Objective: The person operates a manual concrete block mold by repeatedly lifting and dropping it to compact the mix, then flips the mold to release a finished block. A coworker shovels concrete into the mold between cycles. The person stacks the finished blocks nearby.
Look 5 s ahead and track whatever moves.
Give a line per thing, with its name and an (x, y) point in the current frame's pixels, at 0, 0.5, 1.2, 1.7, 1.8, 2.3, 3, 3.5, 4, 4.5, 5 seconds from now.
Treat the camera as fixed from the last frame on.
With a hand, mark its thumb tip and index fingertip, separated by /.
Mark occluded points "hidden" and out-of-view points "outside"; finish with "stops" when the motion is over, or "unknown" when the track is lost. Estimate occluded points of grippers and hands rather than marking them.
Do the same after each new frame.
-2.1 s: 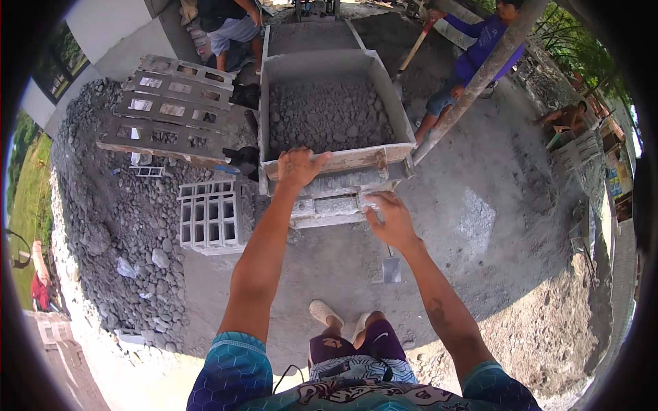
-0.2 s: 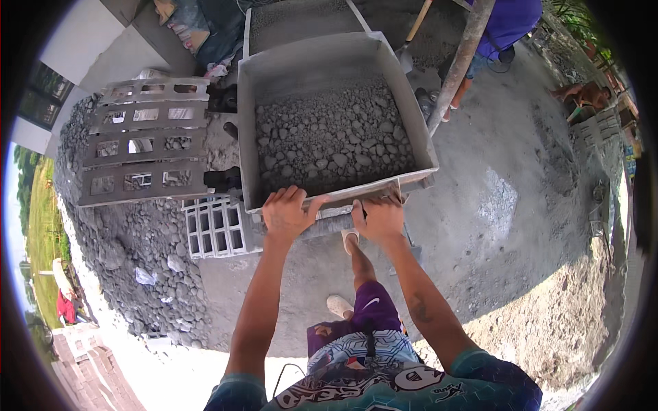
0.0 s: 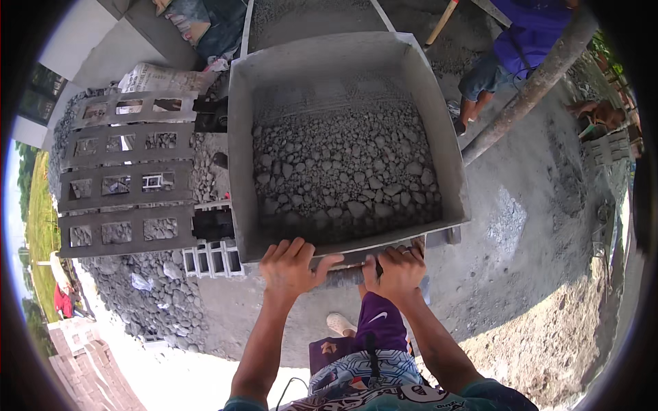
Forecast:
gray metal feed box: (344, 149) (326, 48) (347, 153) (327, 56) (322, 39) (342, 114) (344, 157) (346, 154) (336, 155) (337, 163) (347, 164)
left hand: (339, 247)/(304, 256) (313, 102)/(286, 111) (337, 240)/(306, 243) (320, 118)/(288, 126) (314, 85)/(285, 94) (329, 201)/(297, 201) (335, 234)/(305, 233) (337, 230)/(305, 229) (342, 232)/(309, 228) (344, 228)/(311, 223) (338, 229)/(303, 229)
right hand: (373, 253)/(383, 260) (346, 118)/(358, 127) (370, 245)/(379, 246) (351, 135)/(363, 140) (344, 103)/(356, 110) (361, 211)/(372, 212) (368, 240)/(379, 238) (372, 236)/(379, 236) (374, 234)/(383, 232) (378, 228)/(388, 229) (374, 238)/(381, 237)

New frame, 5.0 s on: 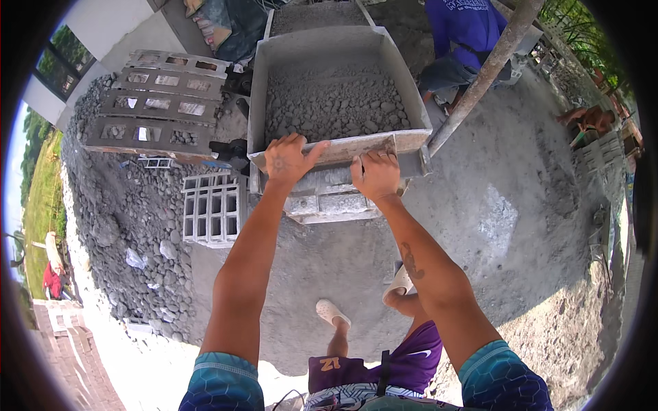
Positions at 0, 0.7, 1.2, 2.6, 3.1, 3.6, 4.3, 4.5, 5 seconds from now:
gray metal feed box: (335, 98) (335, 97) (336, 99) (330, 58) (338, 102) (330, 63) (334, 92) (350, 127) (339, 101)
left hand: (327, 145)/(300, 149) (329, 143)/(303, 147) (331, 145)/(305, 149) (318, 104)/(296, 109) (324, 160)/(298, 165) (323, 107)/(298, 112) (323, 151)/(298, 155) (332, 198)/(306, 201) (330, 168)/(302, 172)
right hand: (357, 160)/(363, 165) (359, 158)/(365, 162) (361, 161)/(366, 164) (345, 120)/(354, 128) (353, 176)/(364, 182) (350, 123)/(359, 130) (351, 168)/(360, 175) (364, 214)/(371, 219) (353, 183)/(366, 188)

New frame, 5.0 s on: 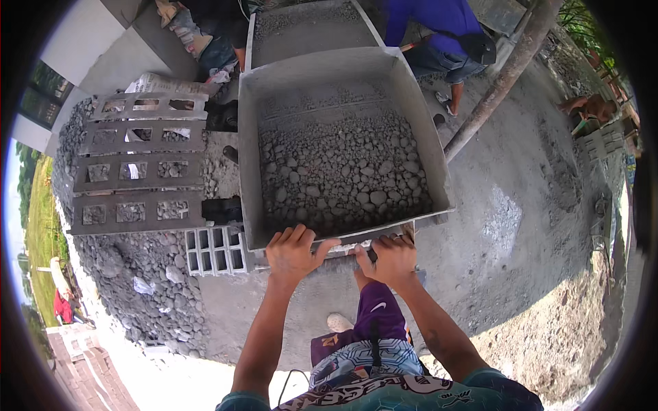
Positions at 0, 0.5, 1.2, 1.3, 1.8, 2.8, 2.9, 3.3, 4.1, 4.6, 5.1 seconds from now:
gray metal feed box: (339, 149) (319, 56) (343, 170) (336, 159) (314, 66) (335, 166) (335, 165) (315, 81) (351, 195) (337, 151) (301, 36)
left hand: (336, 236)/(306, 243) (311, 98)/(287, 107) (335, 240)/(305, 244) (327, 227)/(299, 232) (312, 125)/(286, 132) (329, 227)/(305, 231) (330, 233)/(305, 238) (319, 150)/(292, 154) (346, 268)/(319, 266) (336, 234)/(309, 240) (288, 57)/(274, 59)
right hand: (361, 244)/(375, 246) (333, 115)/(348, 122) (360, 248)/(373, 244) (356, 235)/(368, 235) (337, 141)/(352, 146) (361, 236)/(370, 235) (362, 242)/(372, 241) (346, 162)/(360, 168) (373, 268)/(381, 266) (360, 244)/(376, 244) (316, 74)/(331, 84)

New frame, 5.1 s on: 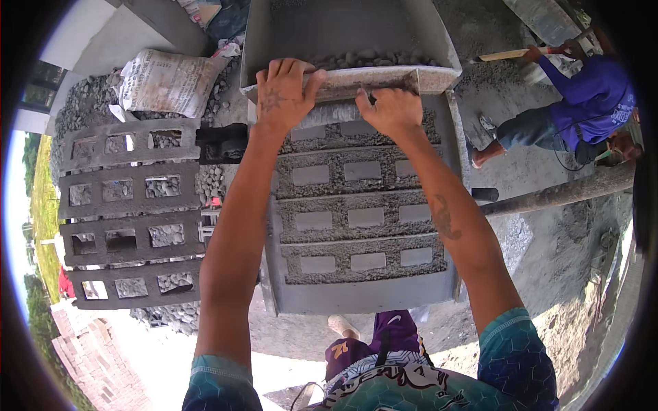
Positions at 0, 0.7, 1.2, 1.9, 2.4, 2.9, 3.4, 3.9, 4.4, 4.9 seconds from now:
gray metal feed box: (350, 41) outside stops
hinged slotted metal press lid: (134, 211) (138, 198) (165, 192) (381, 188) (359, 174) (348, 176) (434, 141) (333, 192) (126, 202) (135, 229)
long metal lever pipe: (563, 192) (563, 192) (563, 192) (563, 192) (563, 192) (563, 192) (563, 192) (563, 192) (618, 150) (519, 301)
left hand: (327, 78)/(304, 74) (93, 304)/(101, 285) outside/(173, 359) (393, 57)/(376, 32) (449, 210)/(435, 204) (432, 217)/(414, 212) (467, 208)/(447, 187) (406, 151)/(375, 168) (69, 279)/(74, 250) (304, 363)/(306, 360)
right hand: (361, 94)/(378, 106) (331, 286)/(333, 272) (570, 309)/(574, 304) (414, 80)/(418, 82) (404, 94)/(404, 82) (619, 235)/(630, 215) unknown

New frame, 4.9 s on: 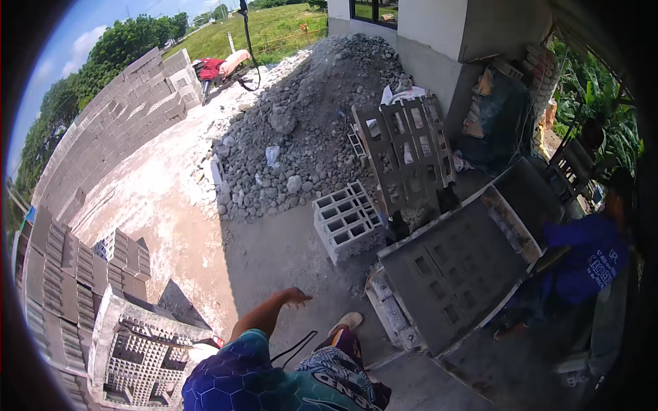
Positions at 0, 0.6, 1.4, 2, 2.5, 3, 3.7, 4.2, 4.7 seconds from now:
long metal lever pipe: (468, 382) (462, 404) outside (330, 401) (329, 410) (334, 385) (324, 386) (329, 392) (340, 393)
short flat metal bar: hidden hidden hidden (370, 292) (374, 266) (299, 230) (376, 246) (404, 275) (404, 275)
left hand: (311, 297)/(305, 301) (257, 289)/(254, 292) outside (331, 325)/(330, 323) (374, 255)/(379, 248) (286, 209)/(290, 205) (348, 220)/(353, 224) (375, 250)/(380, 253) (272, 271)/(264, 270)
right hand: (484, 342)/(491, 341) (440, 405)/(449, 402) outside outside outside outside outside outside (273, 408)/(272, 409)

